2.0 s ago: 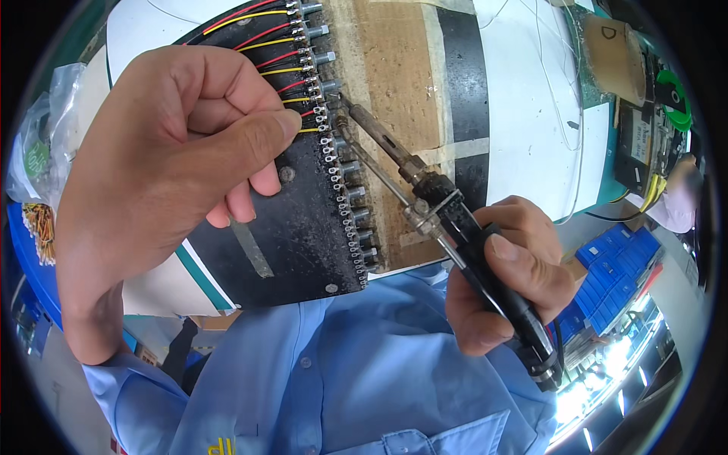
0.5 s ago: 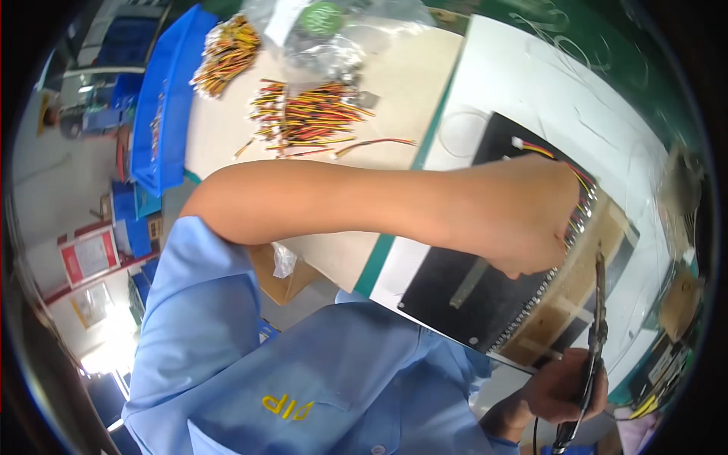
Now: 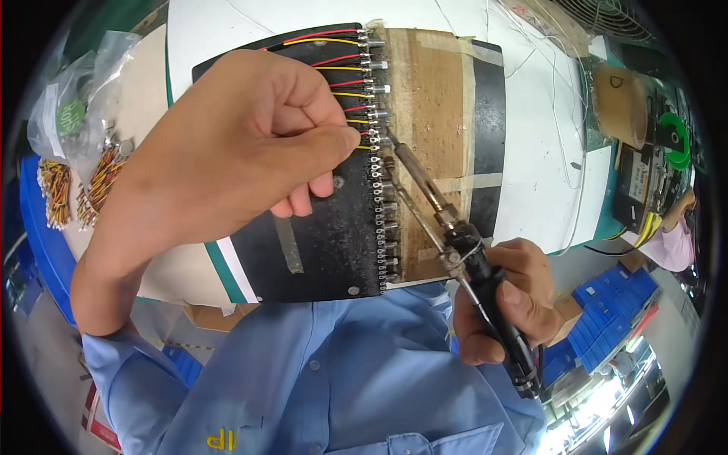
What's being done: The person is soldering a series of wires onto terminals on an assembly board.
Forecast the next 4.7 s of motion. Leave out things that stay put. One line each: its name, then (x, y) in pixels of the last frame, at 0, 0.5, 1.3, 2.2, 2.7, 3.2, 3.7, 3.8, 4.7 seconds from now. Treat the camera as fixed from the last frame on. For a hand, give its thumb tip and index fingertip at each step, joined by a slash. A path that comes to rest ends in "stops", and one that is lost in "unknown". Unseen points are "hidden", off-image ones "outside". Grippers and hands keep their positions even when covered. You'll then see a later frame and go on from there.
black soldering iron with solder feeder: (464, 245) (457, 245) (488, 238) (453, 246) (468, 249) (455, 250) (457, 249) (457, 249) (458, 257)
red-yellow-black wire harness with white plug: (363, 140) (359, 141) (376, 127) (359, 142) stops
left hand: (355, 136)/(333, 152) (350, 137)/(327, 151) (363, 143)/(344, 178) (345, 140)/(325, 153) (343, 135)/(321, 153) unknown
right hand: (468, 377)/(512, 281) (466, 378)/(499, 282) (501, 313)/(517, 252) (463, 362)/(491, 276) (486, 382)/(517, 286) (474, 380)/(502, 290) (477, 382)/(503, 286) (478, 382)/(503, 286) (484, 383)/(504, 297)

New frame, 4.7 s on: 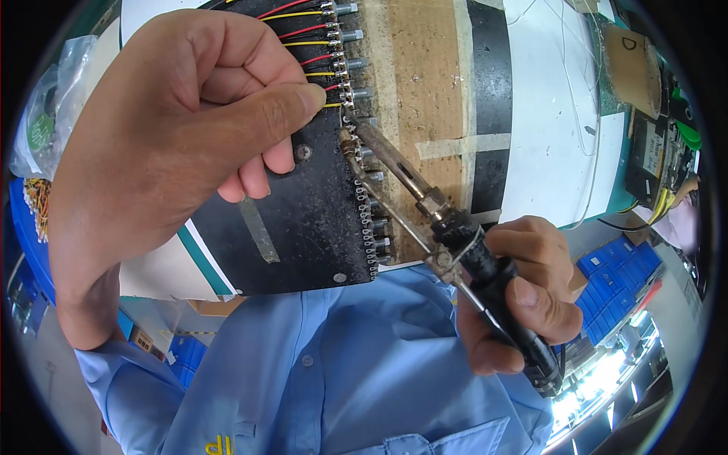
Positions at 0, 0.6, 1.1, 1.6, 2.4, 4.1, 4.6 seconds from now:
black soldering iron with solder feeder: (462, 235) (446, 247) (468, 230) (463, 225) (467, 224) (575, 176) (431, 203)
red-yellow-black wire harness with white plug: (330, 97) (330, 95) (331, 95) (330, 96) (330, 96) (245, 126) (245, 126)
red-yellow-black wire harness with white plug: hidden hidden hidden hidden hidden (119, 153) (298, 284)
left hand: (323, 85)/(298, 108) (307, 91)/(279, 112) (318, 82)/(295, 105) (302, 91)/(275, 116) (306, 89)/(277, 115) (130, 158)/(116, 154) (281, 274)/(288, 250)
right hand: (492, 389)/(520, 289) (480, 392)/(494, 289) (495, 382)/(523, 275) (491, 392)/(517, 277) (500, 391)/(527, 279) (571, 292)/(609, 191) (368, 300)/(400, 254)

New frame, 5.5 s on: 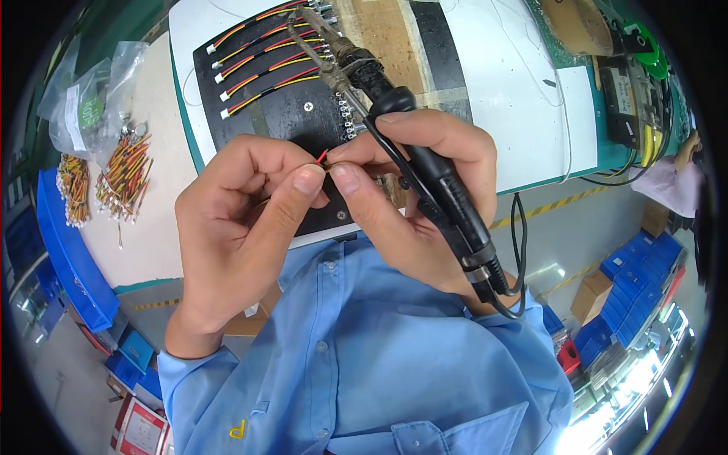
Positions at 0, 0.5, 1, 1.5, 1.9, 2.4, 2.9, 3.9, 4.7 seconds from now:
black soldering iron with solder feeder: (387, 100) (482, 88) (432, 162) (425, 153) (436, 163) (436, 164) (443, 166) (496, 163) (467, 162)
red-yellow-black wire harness with white plug: (318, 164) (326, 97) (329, 98) (329, 97) (330, 100) (328, 97) (329, 97) (322, 96) (329, 96)
left hand: (310, 176)/(309, 172) (311, 99)/(301, 111) (312, 100)/(301, 111) (315, 97)/(300, 107) (314, 104)/(299, 113) (328, 90)/(314, 102) (315, 96)/(302, 108) stops
right hand: (345, 174)/(386, 116) (489, 233)/(524, 110) (483, 305)/(483, 176) (483, 292)/(476, 165) (495, 292)/(487, 176) (499, 290)/(488, 175) (504, 290)/(492, 178) (526, 243)/(529, 175) (528, 284)/(522, 186)

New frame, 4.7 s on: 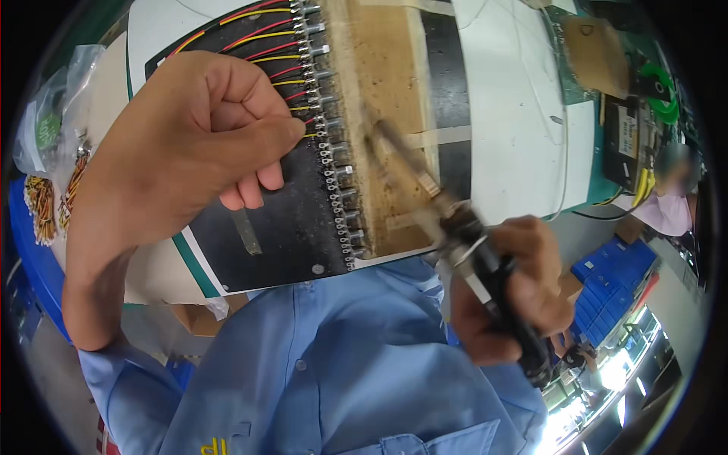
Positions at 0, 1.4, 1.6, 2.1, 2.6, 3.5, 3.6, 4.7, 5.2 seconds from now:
black soldering iron with solder feeder: (466, 233) (442, 230) (440, 245) (423, 239) (423, 238) (441, 238) (448, 234) (540, 159) (499, 222)
red-yellow-black wire harness with white plug: (308, 129) (316, 131) (313, 131) (311, 130) (311, 130) (309, 130) (309, 131) (244, 145) (244, 145)
red-yellow-black wire harness with white plug: hidden hidden hidden hidden hidden hidden hidden (104, 212) (183, 191)
right hand: (508, 365)/(521, 273) (484, 366)/(494, 266) (479, 375)/(493, 279) (458, 378)/(469, 278) (460, 378)/(472, 278) (476, 373)/(495, 273) (486, 372)/(509, 275) (547, 261)/(582, 174) (457, 335)/(522, 212)

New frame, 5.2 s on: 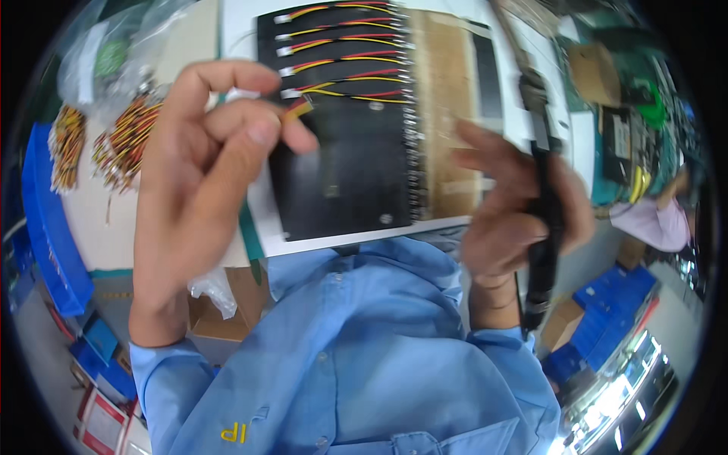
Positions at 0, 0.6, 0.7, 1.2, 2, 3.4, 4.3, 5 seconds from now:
black soldering iron with solder feeder: (543, 148) (466, 134) (465, 136) (472, 153) (456, 163) (459, 137) (494, 193) (480, 196)
red-yellow-black wire harness with white plug: (295, 111) (417, 190) (414, 192) (403, 210) (406, 214) (398, 189) (389, 121) (389, 122)
left hand: (267, 113)/(267, 84) (407, 190)/(393, 186) (405, 192)/(392, 192) (394, 190)/(380, 196) (390, 216)/(384, 210) (385, 188)/(372, 186) (384, 106)/(366, 125) (384, 110)/(365, 126)
right hand: (527, 236)/(553, 148) (418, 198)/(481, 150) (417, 201)/(479, 153) (417, 217)/(483, 175) (415, 226)/(441, 206) (407, 198)/(477, 163) (540, 307)/(545, 208) (531, 308)/(530, 204)

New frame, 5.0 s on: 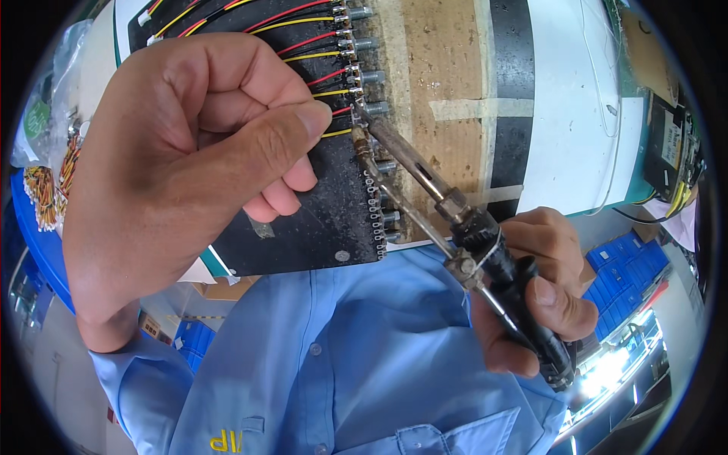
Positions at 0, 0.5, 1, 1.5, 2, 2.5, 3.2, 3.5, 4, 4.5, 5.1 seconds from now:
black soldering iron with solder feeder: (480, 237) (490, 241) (499, 242) (492, 245) (480, 244) (488, 247) (517, 228) (509, 243) (480, 248) stops
right hand: (505, 397)/(547, 290) (515, 393)/(558, 290) (524, 389)/(564, 288) (521, 386)/(557, 293) (512, 390)/(548, 293) (517, 389)/(551, 293) (538, 372)/(577, 286) (524, 380)/(574, 295) (513, 386)/(544, 297) (512, 387)/(541, 298) (510, 382)/(539, 302)

